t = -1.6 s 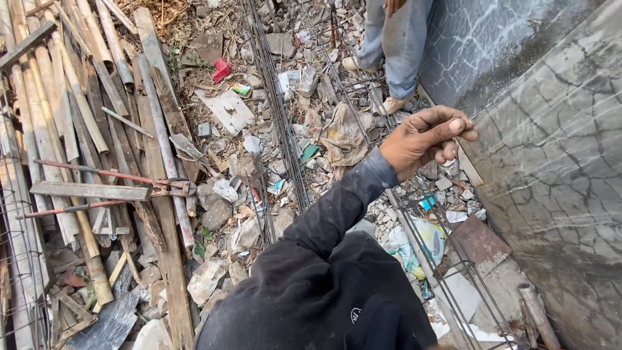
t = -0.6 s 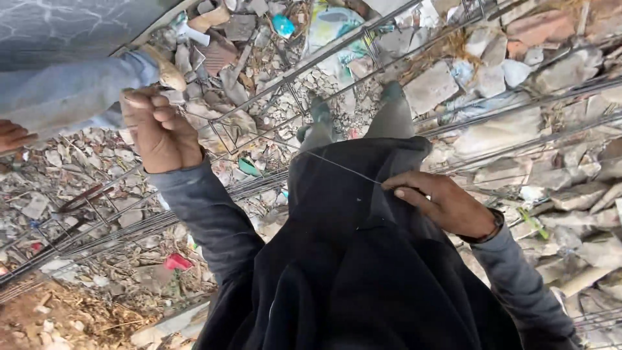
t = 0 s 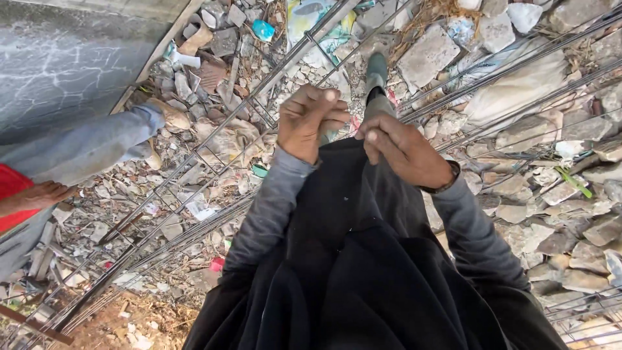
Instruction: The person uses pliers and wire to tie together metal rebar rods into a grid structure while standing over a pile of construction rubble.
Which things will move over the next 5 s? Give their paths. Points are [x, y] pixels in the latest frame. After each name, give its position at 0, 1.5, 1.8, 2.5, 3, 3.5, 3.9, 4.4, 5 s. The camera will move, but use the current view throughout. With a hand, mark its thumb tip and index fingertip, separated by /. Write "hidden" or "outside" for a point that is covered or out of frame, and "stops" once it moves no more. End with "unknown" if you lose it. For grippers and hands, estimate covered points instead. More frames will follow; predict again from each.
thin tie wire: [352, 116] [338, 97] [338, 98] [337, 97] [322, 90] [335, 97] [337, 97] [334, 93] [333, 90]
left hand: [320, 93]/[321, 95] [340, 91]/[333, 91] [338, 91]/[332, 93] [334, 88]/[329, 92] [329, 96]/[326, 95] [323, 76]/[330, 88] [325, 74]/[330, 87] [327, 75]/[331, 86] [334, 81]/[330, 90]
right hand: [376, 139]/[369, 134] [341, 102]/[339, 102] [342, 102]/[341, 103] [340, 101]/[342, 99] [324, 88]/[323, 82] [341, 99]/[342, 99] [347, 101]/[346, 102] [340, 97]/[337, 98] [337, 93]/[342, 88]

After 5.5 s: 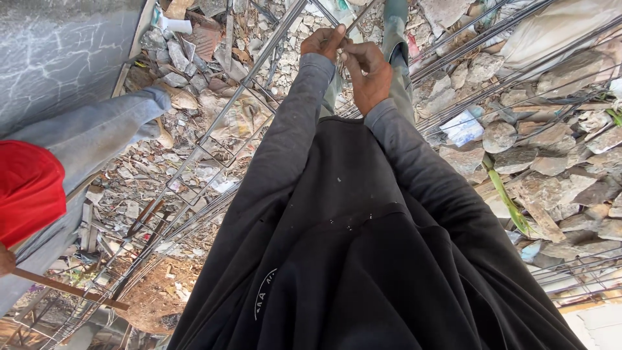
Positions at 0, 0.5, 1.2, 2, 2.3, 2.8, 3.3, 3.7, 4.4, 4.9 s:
metal pliers: hidden hidden hidden hidden hidden hidden outside outside [417, 65] [421, 38]
thin tie wire: [343, 47] [344, 42] [346, 46] [359, 39] [355, 36] [354, 75] [364, 113] [358, 140] [386, 117] [394, 108]
left hand: [343, 28]/[342, 36] [339, 32]/[341, 40] [335, 36]/[340, 40] [356, 19]/[360, 32] [354, 15]/[357, 28] [338, 58]/[352, 57] [317, 80]/[329, 74] [334, 82]/[334, 89] [385, 42]/[380, 43] [390, 37]/[384, 35]
right hand: [347, 55]/[350, 51] [351, 29]/[350, 26] [367, 30]/[364, 21] [363, 43]/[365, 40] [354, 40]/[364, 40] [406, 53]/[403, 54] outside outside [423, 98]/[414, 66] [443, 61]/[424, 34]

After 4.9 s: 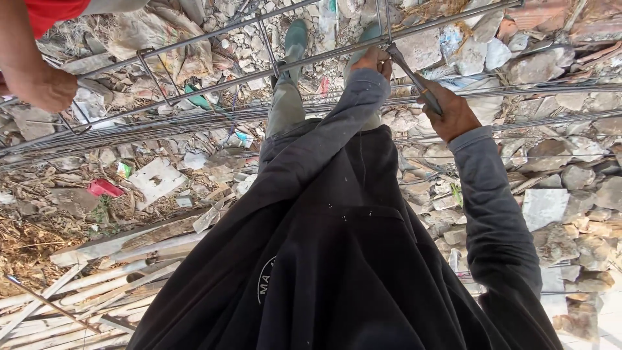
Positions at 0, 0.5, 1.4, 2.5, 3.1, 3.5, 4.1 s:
metal pliers: [414, 79] [414, 53] [434, 60] [426, 77] [419, 66] [431, 59] [431, 73]
left hand: [386, 62]/[384, 58] [386, 60]/[379, 59] [408, 129]/[409, 107] [425, 54]/[436, 62] [418, 53]/[427, 51] [432, 51]/[434, 50] [450, 45]/[439, 67]
right hand: [422, 106]/[418, 77] [428, 64]/[430, 45] [438, 82]/[451, 76] [434, 105]/[460, 80] [432, 90]/[446, 63] [445, 84]/[459, 67] [423, 117]/[451, 100]

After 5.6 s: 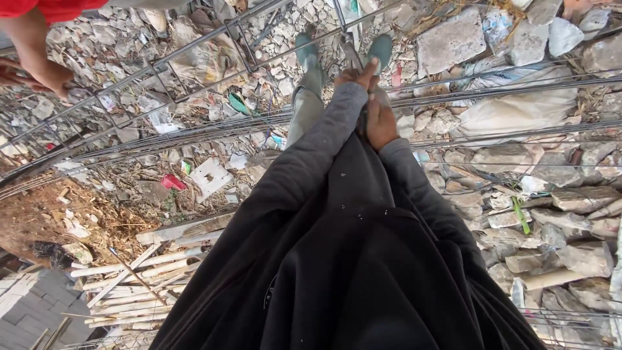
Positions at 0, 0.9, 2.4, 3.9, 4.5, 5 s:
metal pliers: [359, 70] [393, 58] outside outside hidden hidden
thin tie wire: hidden hidden [282, 60] [380, 20] [330, 13] [344, 11]
left hand: [371, 64]/[368, 77] [359, 47]/[361, 43] [269, 67]/[287, 76] [365, 50]/[366, 30] [327, 35]/[346, 19] [339, 40]/[364, 54]
right hand: [374, 97]/[370, 96] [393, 90]/[411, 88] [293, 61]/[298, 49] [397, 2]/[402, 21] outside outside

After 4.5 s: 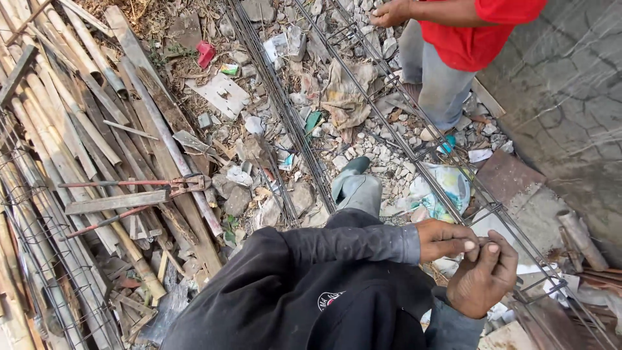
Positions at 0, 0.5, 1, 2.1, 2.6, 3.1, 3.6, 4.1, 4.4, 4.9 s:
thin tie wire: [479, 244] [486, 257] [521, 233] [529, 263] [495, 266] [509, 240] [527, 245] [523, 240] [528, 244] [535, 247]
left hand: [469, 246]/[476, 254] [462, 250]/[445, 260] [500, 225]/[511, 222] [536, 230]/[537, 223] [521, 235]/[514, 223] [530, 236]/[524, 220] [532, 243]/[526, 234] [523, 235]/[516, 226] [518, 229]/[512, 221] [515, 226]/[511, 224]
right hand: [495, 247]/[491, 238] [559, 275]/[553, 273] [492, 217]/[494, 211] [527, 290]/[529, 291] [483, 276]/[484, 275] [500, 248]/[497, 247] [536, 253]/[531, 249] [534, 248]/[528, 245] [553, 267]/[554, 265] [565, 273]/[569, 274]

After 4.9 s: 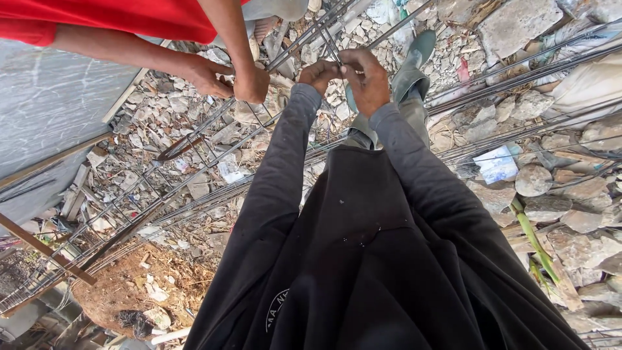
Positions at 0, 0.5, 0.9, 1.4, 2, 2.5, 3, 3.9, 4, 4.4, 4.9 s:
thin tie wire: [341, 66] [341, 68] [345, 63] [343, 65] [348, 64] [347, 66] [337, 60] [349, 63] [347, 62] [356, 68] hidden
left hand: [334, 68]/[335, 67] [336, 58]/[334, 71] [340, 58]/[334, 70] [343, 55]/[339, 69] [341, 52]/[340, 65] [337, 57]/[342, 64] [333, 54]/[337, 57] [344, 48]/[345, 61] [342, 47]/[343, 59] [352, 57]/[350, 58] [335, 113]/[350, 102]
right hand: [346, 67]/[347, 59] [345, 70]/[355, 76] [349, 66]/[357, 72] [348, 75]/[350, 62] [356, 64]/[356, 60] [364, 60]/[358, 54] [341, 52]/[344, 52] [354, 72]/[362, 65] [355, 65]/[361, 67] [381, 68]/[369, 81] outside

